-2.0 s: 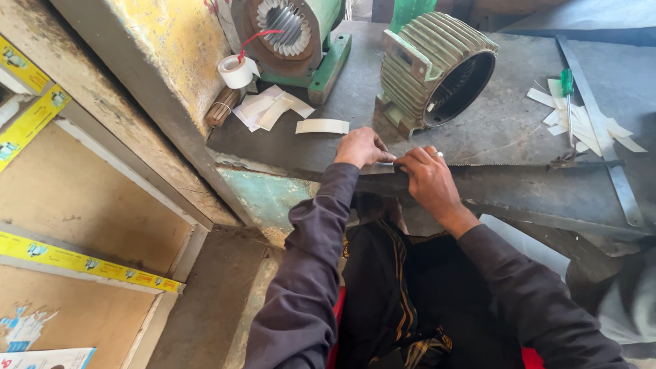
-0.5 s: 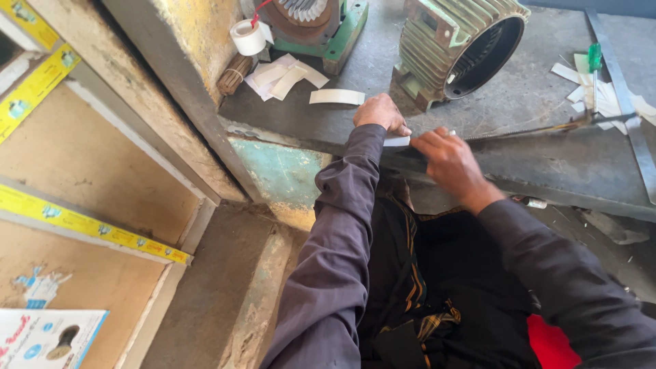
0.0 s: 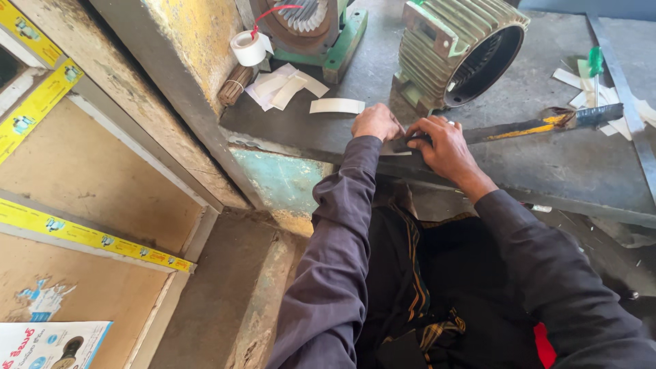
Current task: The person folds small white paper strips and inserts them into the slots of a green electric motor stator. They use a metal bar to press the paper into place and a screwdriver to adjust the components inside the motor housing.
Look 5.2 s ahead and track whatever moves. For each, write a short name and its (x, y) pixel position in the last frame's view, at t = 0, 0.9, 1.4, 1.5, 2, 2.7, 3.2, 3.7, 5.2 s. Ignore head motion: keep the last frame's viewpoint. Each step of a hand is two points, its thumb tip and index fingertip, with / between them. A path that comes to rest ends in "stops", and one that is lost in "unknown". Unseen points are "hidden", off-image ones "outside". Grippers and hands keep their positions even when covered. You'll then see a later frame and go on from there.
long dark metal blade with yellow paint: (507, 130) (506, 136) (519, 135) (517, 135) (521, 131) (520, 145) (520, 145) (520, 145) (525, 140)
small white paper strip: (395, 153) (392, 148) (373, 141) (384, 144) (385, 145) (382, 155) (425, 190) (422, 192) (373, 144)
left hand: (397, 136)/(399, 128) (401, 131)/(386, 116) (403, 155)/(405, 141) (411, 172)/(406, 152) (430, 179)/(409, 151) (389, 178)/(398, 164) (401, 212)/(424, 209) (423, 184)/(424, 176) (408, 177)/(399, 149)
right hand: (409, 144)/(410, 134) (410, 145)/(410, 138) (412, 146)/(417, 132) (412, 146)/(415, 132) (409, 137)/(412, 122) (452, 146)/(447, 142) (440, 176)/(441, 154) (433, 190)/(438, 180) (408, 132)/(409, 116)

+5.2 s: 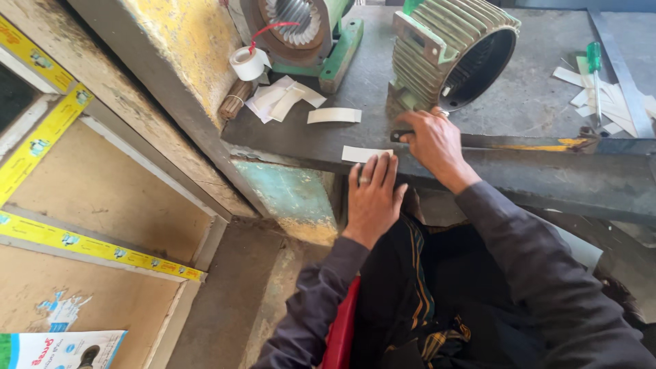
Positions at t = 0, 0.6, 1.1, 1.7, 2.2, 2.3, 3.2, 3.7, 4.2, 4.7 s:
long dark metal blade with yellow paint: (523, 144) (517, 149) (515, 150) (527, 159) (527, 158) (528, 159) (524, 154) (524, 152) (512, 153) (513, 153)
small white paper strip: (366, 155) (367, 156) (370, 155) (371, 158) (370, 160) (371, 159) (369, 161) (382, 158) stops
left hand: (403, 187)/(392, 159) (411, 186)/(393, 158) (413, 185)/(394, 161) (410, 189)/(396, 162) (410, 188)/(393, 163) (410, 188)/(394, 163) (401, 191)/(386, 163) (382, 138)/(375, 133) (383, 143)/(370, 132) (390, 144)/(370, 129)
right hand: (402, 141)/(402, 125) (396, 152)/(398, 139) (397, 151)/(398, 135) (398, 150)/(397, 135) (401, 149)/(399, 141) (400, 155)/(401, 146) (400, 140)/(395, 131) (400, 151)/(398, 142) (400, 154)/(397, 147) (405, 156)/(400, 149)

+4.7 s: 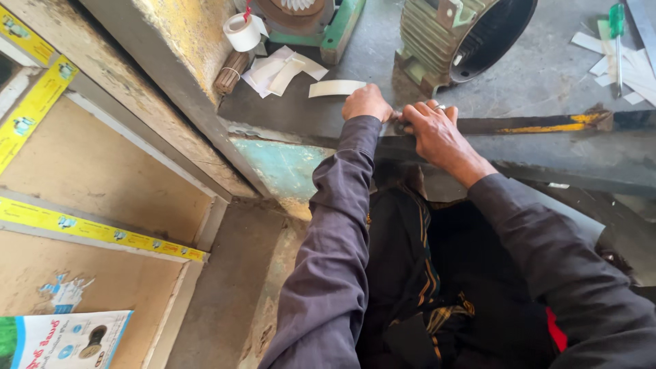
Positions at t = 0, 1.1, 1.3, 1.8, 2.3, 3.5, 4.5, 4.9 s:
long dark metal blade with yellow paint: (528, 125) (543, 133) stops
small white paper strip: (391, 130) (459, 193) (471, 187) (498, 170) (508, 171) (501, 116) (467, 74) (463, 75)
left hand: (397, 117)/(376, 102) (463, 169)/(460, 156) (480, 166)/(474, 150) (496, 175)/(500, 153) (496, 178)/(499, 144) (495, 117)/(496, 109) (403, 57)/(400, 57) (405, 65)/(402, 63)
right hand: (412, 129)/(407, 122) (498, 183)/(462, 175) (493, 179)/(465, 166) (488, 185)/(506, 161) (506, 182)/(513, 163) (511, 119)/(517, 106) (463, 72)/(467, 65) (458, 71)/(461, 66)

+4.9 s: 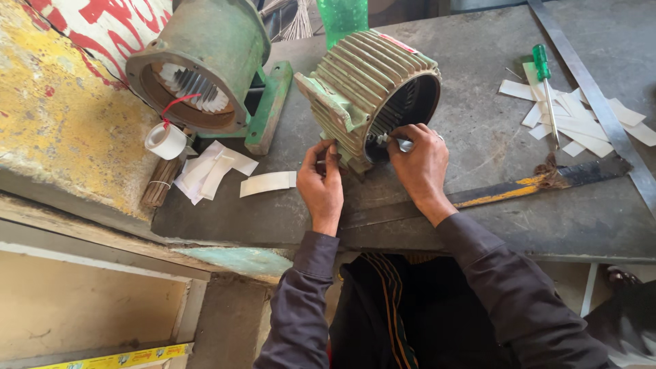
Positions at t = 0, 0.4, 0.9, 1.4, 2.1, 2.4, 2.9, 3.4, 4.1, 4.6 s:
small white paper strip: (398, 142) (394, 144) (395, 145) (395, 146) (397, 185) (389, 185) (377, 180) (383, 179) (385, 176) (384, 173)
left hand: (334, 147)/(333, 143) (333, 149)/(332, 144) (332, 150)/(332, 146) (334, 150)/(331, 144) (381, 189)/(380, 160) (379, 186)/(379, 165) (374, 181)/(374, 169) (372, 180)/(381, 168) (376, 177)/(384, 166) (375, 175)/(380, 163)
right hand: (391, 140)/(394, 135) (388, 139)/(391, 136) (385, 139)/(391, 136) (397, 141)/(399, 128) (390, 168)/(391, 153) (384, 178)/(385, 154) (376, 195)/(385, 170) (386, 183)/(389, 173) (384, 183)/(389, 174) (389, 175)/(394, 168)

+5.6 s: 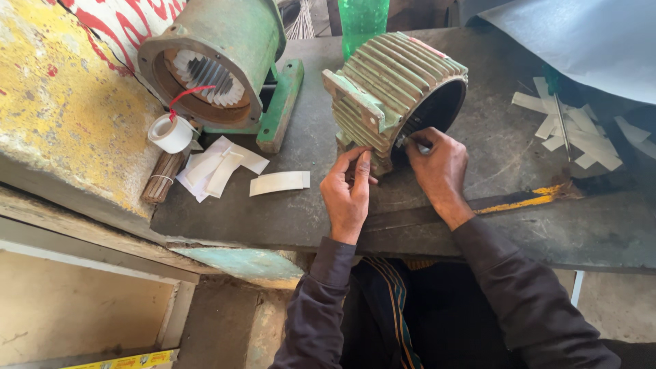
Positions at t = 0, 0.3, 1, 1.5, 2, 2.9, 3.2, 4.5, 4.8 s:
small white paper strip: (415, 146) (414, 146) (411, 148) (411, 147) (427, 155) (408, 180) (410, 178) (420, 150) (420, 149)
left hand: (366, 155)/(368, 148) (368, 156)/(370, 150) (369, 156)/(371, 150) (369, 155)/(371, 150) (376, 159)/(376, 155) (400, 181)/(402, 168) (400, 181)/(408, 169) (389, 166)/(392, 163) (389, 166)/(392, 163)
right hand: (409, 141)/(414, 136) (408, 141)/(414, 135) (409, 150)/(422, 124) (412, 154)/(417, 136) (435, 147)/(438, 139) (408, 186)/(413, 169) (416, 184)/(421, 174) (412, 145)/(417, 138) (411, 145)/(417, 137)

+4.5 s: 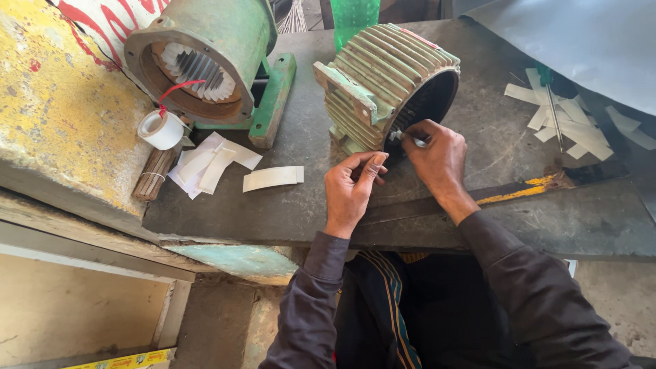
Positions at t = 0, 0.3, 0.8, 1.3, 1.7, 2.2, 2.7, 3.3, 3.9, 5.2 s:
green finned motor stator: (390, 89) (390, 89) (390, 89) (390, 89) (390, 89) (390, 89) (390, 89) (390, 89) (390, 89) (368, 97)
left hand: (382, 157)/(385, 154) (382, 156)/(385, 154) (381, 157)/(384, 153) (382, 157)/(383, 154) (381, 157)/(383, 154) (380, 156)/(382, 155) (382, 157)/(383, 155) (381, 159)/(383, 156) (381, 160)/(383, 156) (309, 92)/(320, 88)
right hand: (404, 135)/(409, 128) (404, 136)/(409, 128) (404, 132)/(407, 127) (400, 132)/(405, 126) (398, 144)/(402, 130) (396, 138)/(408, 116) (399, 136)/(406, 130) (400, 141)/(406, 129) (397, 149)/(405, 131) (408, 141)/(413, 131)

